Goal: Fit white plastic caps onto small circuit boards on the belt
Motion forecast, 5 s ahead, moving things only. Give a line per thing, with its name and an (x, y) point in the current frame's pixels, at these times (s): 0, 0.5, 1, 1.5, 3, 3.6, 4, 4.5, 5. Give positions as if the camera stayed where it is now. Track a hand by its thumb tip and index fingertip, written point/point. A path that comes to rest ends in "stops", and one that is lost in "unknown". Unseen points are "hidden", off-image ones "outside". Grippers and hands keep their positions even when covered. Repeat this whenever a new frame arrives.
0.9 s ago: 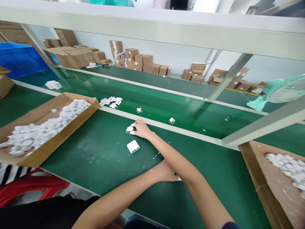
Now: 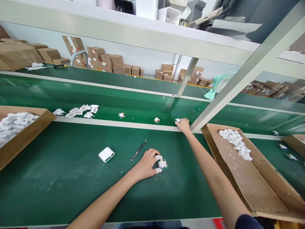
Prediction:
small circuit board with white cap: (178, 121) (185, 124) (185, 124) (185, 124) hidden hidden hidden hidden hidden
small green circuit board: (157, 120) (163, 120) hidden hidden (164, 143) stops
white square plastic case: (107, 155) (107, 155) (107, 155) (128, 134) (220, 133) stops
right hand: (178, 122)/(180, 121) (162, 121)/(162, 117) (153, 145)/(149, 136) (131, 133)/(129, 132) (165, 167)/(166, 163) (166, 162)/(165, 160) (166, 164)/(165, 160) (166, 165)/(165, 160) (167, 173)/(167, 167)

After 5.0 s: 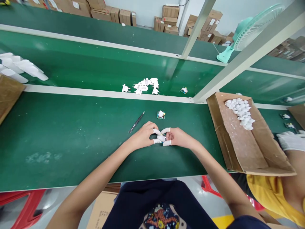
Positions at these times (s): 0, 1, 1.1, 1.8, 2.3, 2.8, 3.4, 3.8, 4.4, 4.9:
small circuit board with white cap: (162, 138) (161, 139) (161, 138) (163, 139) (164, 139) (166, 140) (171, 142) (169, 139) (164, 90) (181, 87)
small green circuit board: (161, 114) (161, 114) (161, 114) (161, 114) (161, 114) (161, 114) (161, 114) (161, 114) (161, 114) (163, 125)
left hand: (159, 140)/(161, 135) (158, 140)/(160, 138) (158, 140)/(160, 139) (159, 142)/(160, 141) (157, 142)/(159, 142) (157, 143)/(159, 142) (163, 143)/(160, 141) (163, 141)/(160, 137) (150, 123)/(153, 125) (158, 133)/(157, 124)
right hand: (163, 144)/(164, 138) (165, 141)/(164, 139) (166, 141)/(162, 138) (164, 142)/(160, 141) (163, 139)/(161, 139) (162, 149)/(161, 143) (163, 152)/(160, 142) (163, 149)/(160, 139) (159, 91)/(162, 86) (163, 129)/(160, 122)

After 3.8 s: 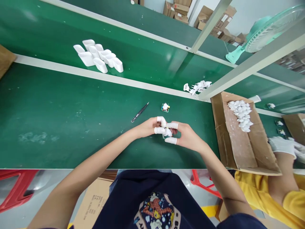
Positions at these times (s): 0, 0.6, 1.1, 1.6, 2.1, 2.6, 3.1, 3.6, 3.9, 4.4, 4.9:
small circuit board with white cap: (167, 133) (167, 84) (185, 84) (185, 84) (185, 84) (185, 84) (185, 84) hidden hidden hidden hidden
small green circuit board: (165, 107) (165, 107) (166, 118) (167, 129) (168, 130) (168, 130) (164, 128) (164, 127) (164, 127) (165, 128) (168, 131)
left hand: (169, 132)/(164, 129) (156, 113)/(157, 116) (161, 125)/(161, 116) (164, 134)/(167, 125) (163, 131)/(167, 125) (162, 132)/(168, 123) (159, 128)/(162, 123) (158, 127)/(161, 121) (160, 128)/(164, 121) (159, 127)/(163, 121) (165, 135)/(166, 129)
right hand: (166, 141)/(164, 130) (165, 83)/(168, 78) (165, 122)/(163, 115) (168, 133)/(168, 124) (173, 132)/(170, 128) (232, 118)/(227, 114) (236, 113)/(237, 113) (236, 111)/(237, 110) (234, 114)/(234, 112) (228, 110)/(226, 115) (194, 132)/(190, 126)

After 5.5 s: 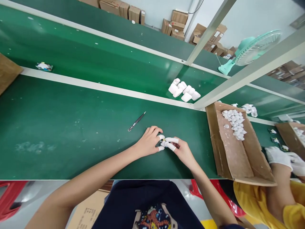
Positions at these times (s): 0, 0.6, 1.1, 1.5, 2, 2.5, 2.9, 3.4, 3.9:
left hand: (162, 147)/(162, 140) (162, 145)/(162, 141) (163, 144)/(163, 139) (162, 143)/(163, 138) (161, 141)/(162, 136) (164, 141)/(165, 137) (164, 142)/(164, 140) (161, 144)/(163, 138) (161, 141)/(163, 135)
right hand: (166, 144)/(165, 140) (164, 145)/(165, 140) (164, 141)/(165, 138) (163, 144)/(165, 137) (164, 139)/(164, 136) (167, 136)/(165, 137) (167, 147)/(164, 137) (166, 146)/(172, 151) (166, 146)/(168, 146)

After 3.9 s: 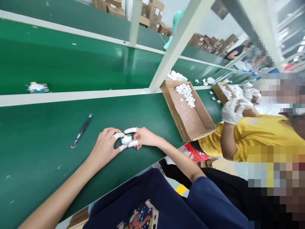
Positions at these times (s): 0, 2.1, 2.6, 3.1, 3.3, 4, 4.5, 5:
small green circuit board: (127, 139) (125, 133) (126, 134) (127, 133) (125, 137) (128, 142) (127, 141) (126, 140)
small white plastic cap: (126, 139) (125, 133) (126, 134) (127, 133) (125, 137) (127, 142) (126, 141) (126, 138)
right hand: (131, 146)/(133, 145) (129, 135)/(136, 134) (128, 136)/(136, 135) (130, 133)/(132, 132) (134, 133)/(129, 132) (134, 141)/(131, 136) (136, 133)/(131, 136) (132, 145)/(129, 133)

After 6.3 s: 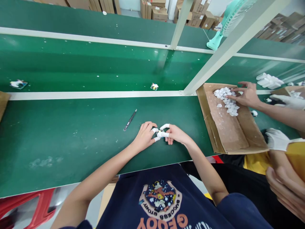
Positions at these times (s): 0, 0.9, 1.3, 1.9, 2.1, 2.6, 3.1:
left hand: (158, 137)/(158, 132) (158, 136)/(158, 131) (158, 136)/(159, 132) (160, 135)/(159, 131) (160, 135)/(159, 131) (157, 132)/(158, 129) (156, 129)/(157, 126)

